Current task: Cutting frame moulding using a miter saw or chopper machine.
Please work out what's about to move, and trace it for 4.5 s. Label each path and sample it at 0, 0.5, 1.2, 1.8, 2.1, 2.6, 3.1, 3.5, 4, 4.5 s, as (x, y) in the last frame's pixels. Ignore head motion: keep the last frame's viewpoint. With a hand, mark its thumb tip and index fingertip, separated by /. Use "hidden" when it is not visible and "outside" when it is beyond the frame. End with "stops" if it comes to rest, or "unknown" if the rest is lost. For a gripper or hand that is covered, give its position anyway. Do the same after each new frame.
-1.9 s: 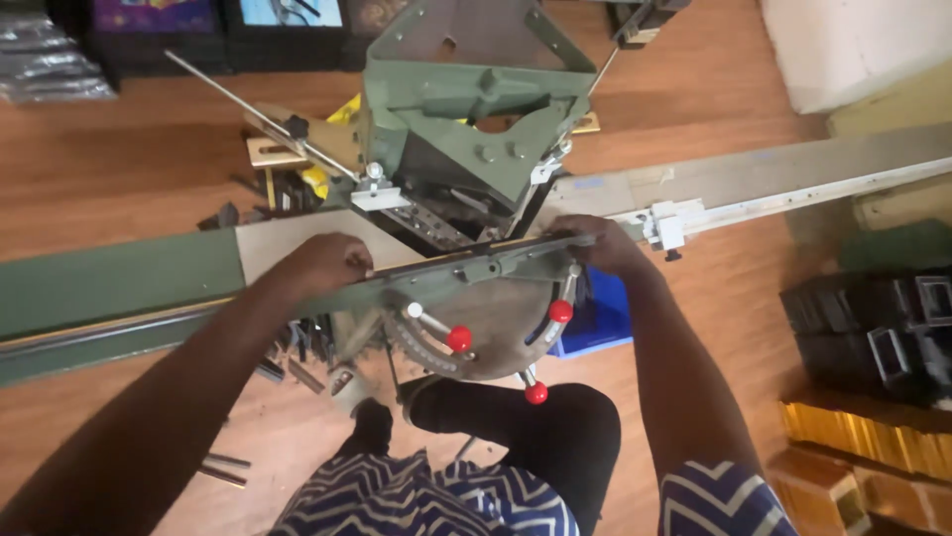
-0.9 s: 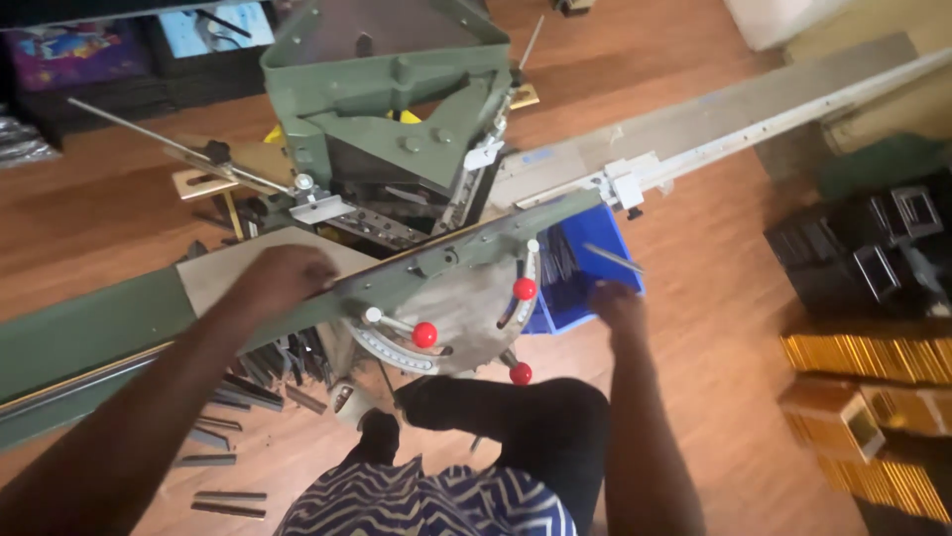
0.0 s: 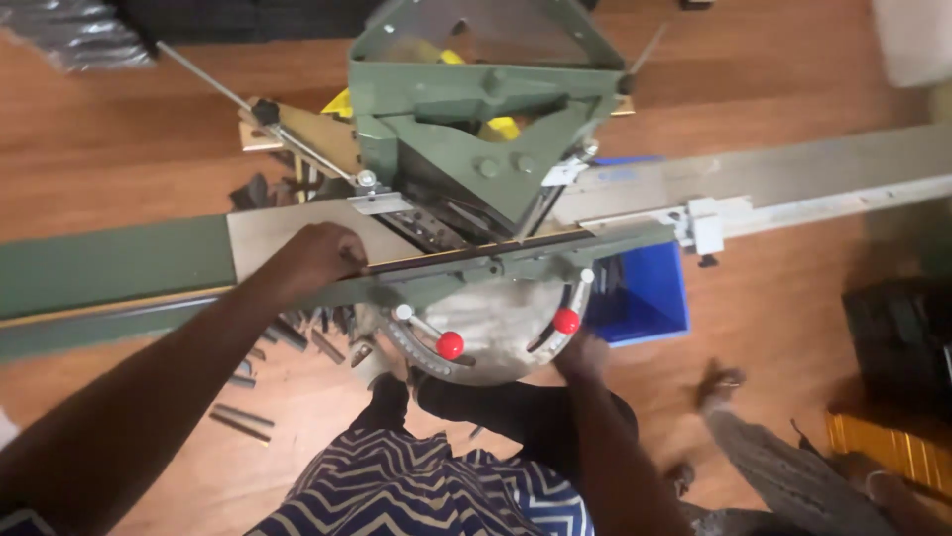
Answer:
long black and gold moulding strip: (381, 268) (380, 269) (380, 269) (383, 267) (388, 268) (295, 280) (428, 251) (358, 261) (374, 264) (370, 272)
lever with red ball knob: (577, 354) (584, 350) (600, 325) (556, 383) (559, 381) (559, 381) (559, 381) (559, 381) (552, 373) (580, 344)
short black moulding piece: hidden hidden hidden (551, 236) (551, 236) (563, 242) (642, 344) (614, 289) hidden hidden
left hand: (359, 269)/(360, 266) (358, 269)/(358, 266) (360, 274)/(356, 270) (368, 274)/(363, 267) (367, 271)/(366, 266) (264, 281)/(271, 277) (407, 250)/(420, 246) (329, 263)/(336, 257) (349, 266)/(351, 263) (349, 273)/(347, 272)
right hand: (547, 335)/(561, 335) (558, 333)/(568, 332) (569, 314)/(581, 309) (531, 353)/(550, 350) (618, 317)/(615, 306) (587, 250)/(572, 232) (591, 343)/(597, 331) (580, 358)/(586, 333) (525, 349)/(546, 356) (549, 325)/(568, 328)

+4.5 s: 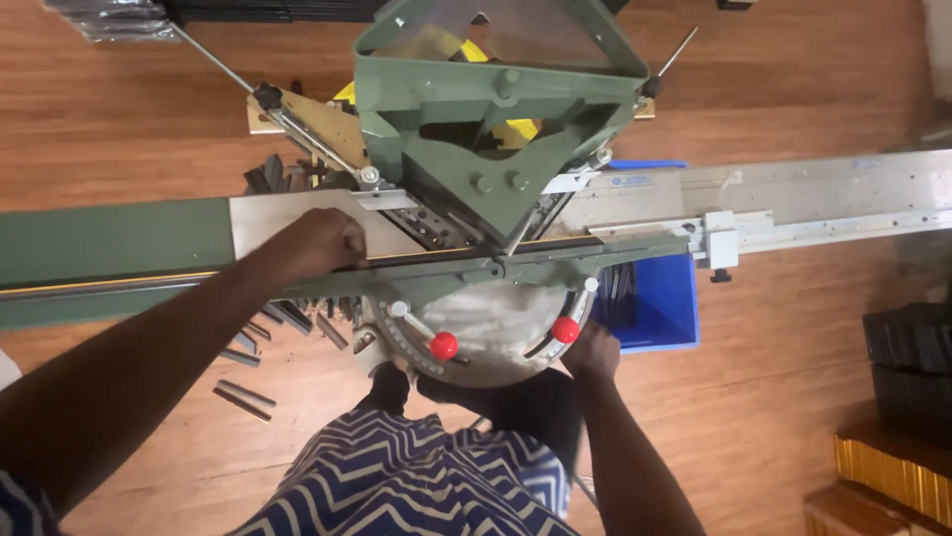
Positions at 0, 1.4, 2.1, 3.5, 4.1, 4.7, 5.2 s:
lever with red ball knob: (589, 350) (582, 363) (528, 416) (512, 406) (582, 358) (580, 360) (590, 351)
right hand: (559, 328)/(578, 331) (567, 340)/(578, 340) (608, 257)/(603, 224) (484, 378)/(509, 364) (557, 339)/(567, 342) (556, 338)/(567, 340) (564, 338)/(574, 331)

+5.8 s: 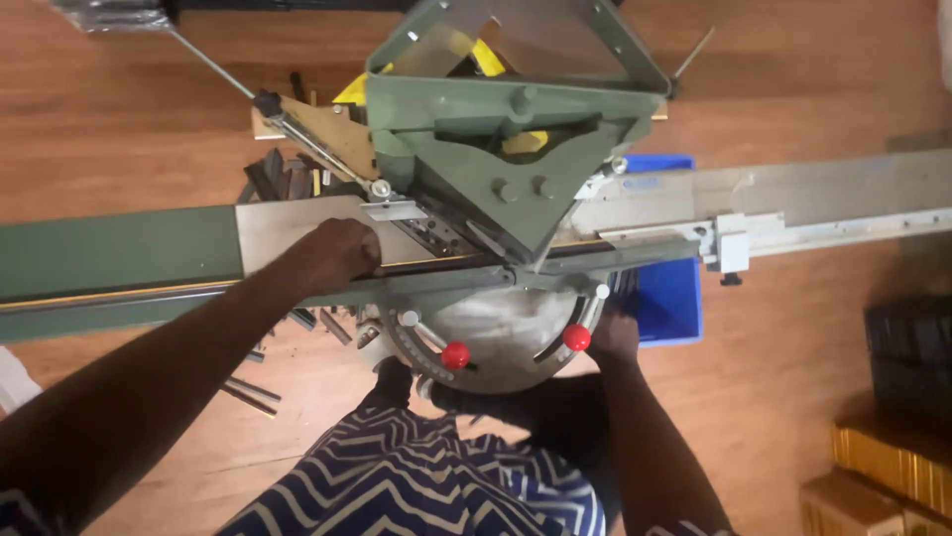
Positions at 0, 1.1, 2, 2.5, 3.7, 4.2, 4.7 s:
long black and gold moulding strip: (393, 270) (408, 268) (322, 271) (427, 263) (375, 273) stops
lever with red ball knob: (611, 337) (535, 421) (535, 421) (535, 421) (591, 362) (585, 367) (606, 338)
short black moulding piece: hidden (568, 253) (583, 258) (661, 357) hidden hidden hidden
left hand: (372, 266)/(373, 266) (382, 268)/(383, 263) (294, 275)/(301, 270) (412, 257)/(412, 256) (353, 271)/(353, 275) (356, 278)/(354, 277) (359, 270)/(354, 271)
right hand: (578, 320)/(586, 312) (644, 318)/(662, 293) (610, 271)/(605, 245) (616, 357)/(620, 344) (563, 342)/(576, 348) (559, 345)/(575, 346) (573, 323)/(588, 311)

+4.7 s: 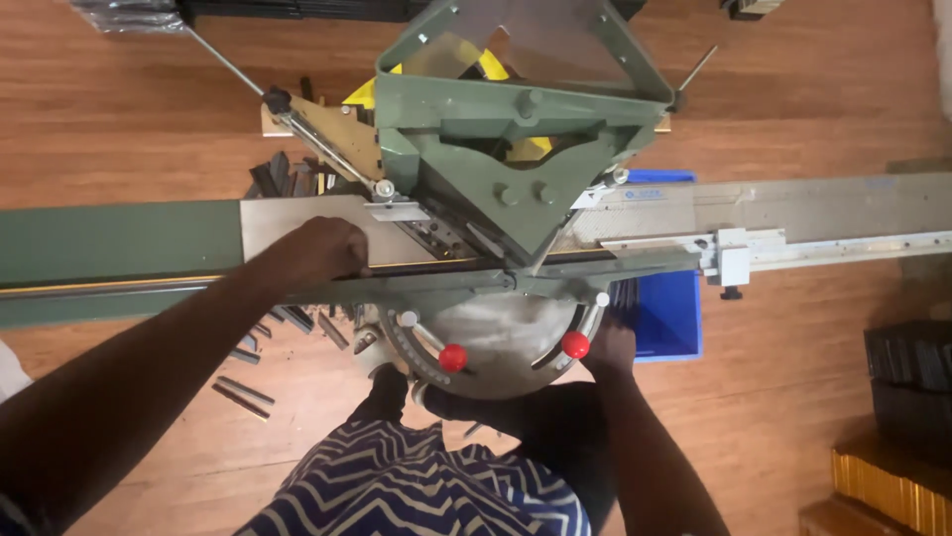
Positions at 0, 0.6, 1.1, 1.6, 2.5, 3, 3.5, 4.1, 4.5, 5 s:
long black and gold moulding strip: (384, 271) (387, 271) (395, 270) (393, 272) (438, 275) (391, 288) (395, 283) stops
lever with red ball knob: (608, 345) (584, 383) (514, 429) (514, 429) (514, 429) (518, 426) (541, 423) (588, 388) (585, 392) (603, 371)
short black moulding piece: hidden (574, 255) (574, 255) (596, 263) (649, 322) hidden hidden hidden hidden hidden
left hand: (364, 267)/(358, 268) (364, 272)/(363, 269) (370, 271)/(369, 267) (371, 272)/(370, 269) (419, 269)/(424, 267) (365, 286)/(370, 280) (377, 283)/(376, 279) (373, 287)/(364, 278) stops
right hand: (576, 329)/(590, 318) (561, 360)/(577, 357) (595, 366)/(608, 349) (607, 283)/(597, 255) (648, 352)/(638, 348) (500, 410)/(510, 394) (518, 390)/(533, 383) (559, 363)/(570, 355) (559, 366)/(575, 369) (575, 349)/(588, 348)

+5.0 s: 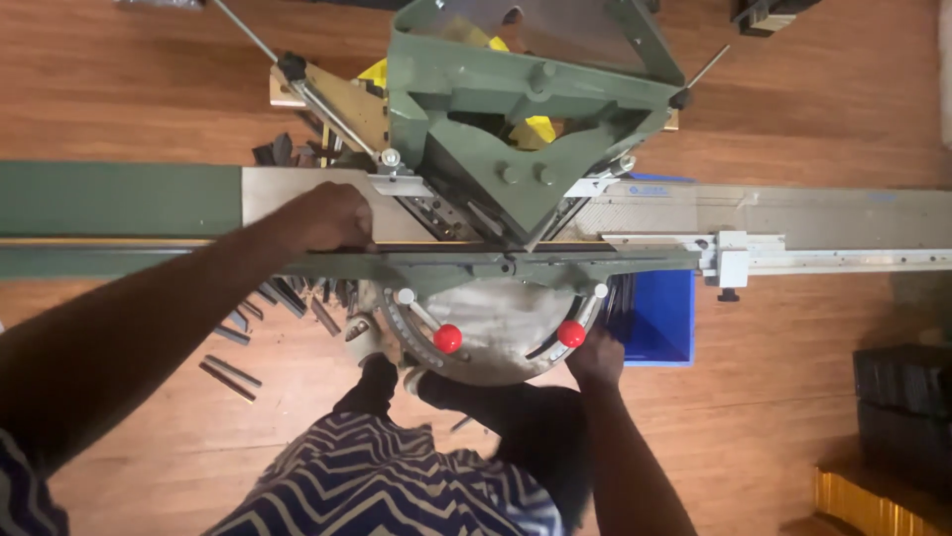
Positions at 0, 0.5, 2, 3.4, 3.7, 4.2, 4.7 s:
long black and gold moulding strip: (387, 247) (391, 243) (392, 246) (414, 247) (416, 248) (408, 247) (400, 249)
lever with red ball knob: (595, 356) (589, 358) (501, 413) (501, 413) (500, 409) (544, 390) (583, 360)
short black moulding piece: hidden (571, 240) (591, 249) hidden hidden hidden hidden
left hand: (371, 250)/(361, 242) (373, 246)/(364, 238) (371, 240)/(374, 240) (385, 247)/(393, 237) (385, 242)/(399, 237) (377, 243)/(386, 243) (377, 239)/(384, 243)
right hand: (569, 333)/(581, 332) (563, 332)/(578, 331) (627, 265)/(626, 221) (542, 392)/(545, 377) (474, 399)/(495, 385) (522, 366)/(541, 356) (559, 337)/(567, 341)

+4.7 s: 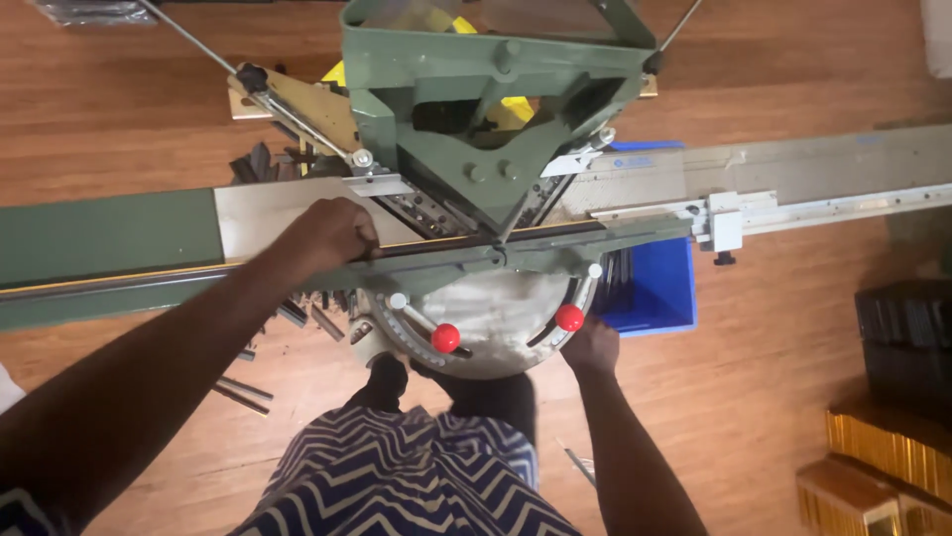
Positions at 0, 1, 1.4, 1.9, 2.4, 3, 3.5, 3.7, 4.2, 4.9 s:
long black and gold moulding strip: (390, 252) (394, 247) (401, 246) (400, 247) (292, 257) (402, 245) (374, 252) stops
lever with red ball knob: (589, 344) (607, 320) (551, 387) (507, 417) (507, 417) (507, 417) (500, 403) (504, 400) (588, 336) (600, 323)
short black moulding piece: hidden hidden (561, 218) (561, 218) (587, 234) (658, 318) hidden hidden hidden hidden
left hand: (365, 244)/(372, 248) (369, 238)/(370, 240) (374, 245)/(382, 244) (378, 247)/(385, 242) (258, 257)/(271, 247) (381, 234)/(388, 237) (346, 254)/(351, 247) (352, 254)/(351, 249) (355, 249)/(355, 248) (357, 246)/(356, 246)
right hand: (563, 323)/(571, 325) (577, 302)/(588, 298) (542, 352)/(551, 357) (642, 282)/(649, 249) (611, 247)/(610, 221) (635, 327)/(633, 316) (475, 377)/(499, 366) (498, 361)/(512, 361) (567, 318)/(575, 324) (575, 305)/(586, 297)

